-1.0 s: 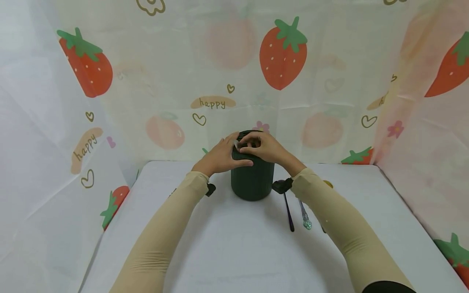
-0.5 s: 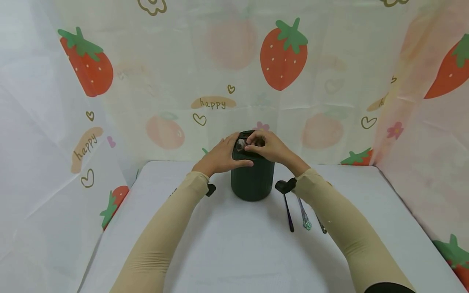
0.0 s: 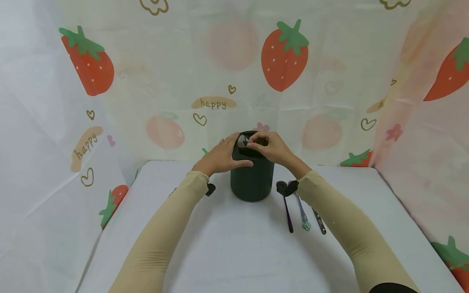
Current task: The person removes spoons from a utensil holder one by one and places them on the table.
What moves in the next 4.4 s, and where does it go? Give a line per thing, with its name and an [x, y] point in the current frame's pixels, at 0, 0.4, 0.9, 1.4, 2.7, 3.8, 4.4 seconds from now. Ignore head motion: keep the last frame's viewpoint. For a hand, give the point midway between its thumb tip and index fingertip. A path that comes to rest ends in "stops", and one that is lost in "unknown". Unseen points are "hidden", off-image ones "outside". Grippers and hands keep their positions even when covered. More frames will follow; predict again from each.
silver spoon with pink handle: [243, 143] [247, 140] [254, 137] [267, 131] [309, 156] [340, 191] [343, 200]
right hand: [245, 146] [249, 139] [256, 129] [272, 121] [305, 141] [328, 172] [330, 182]

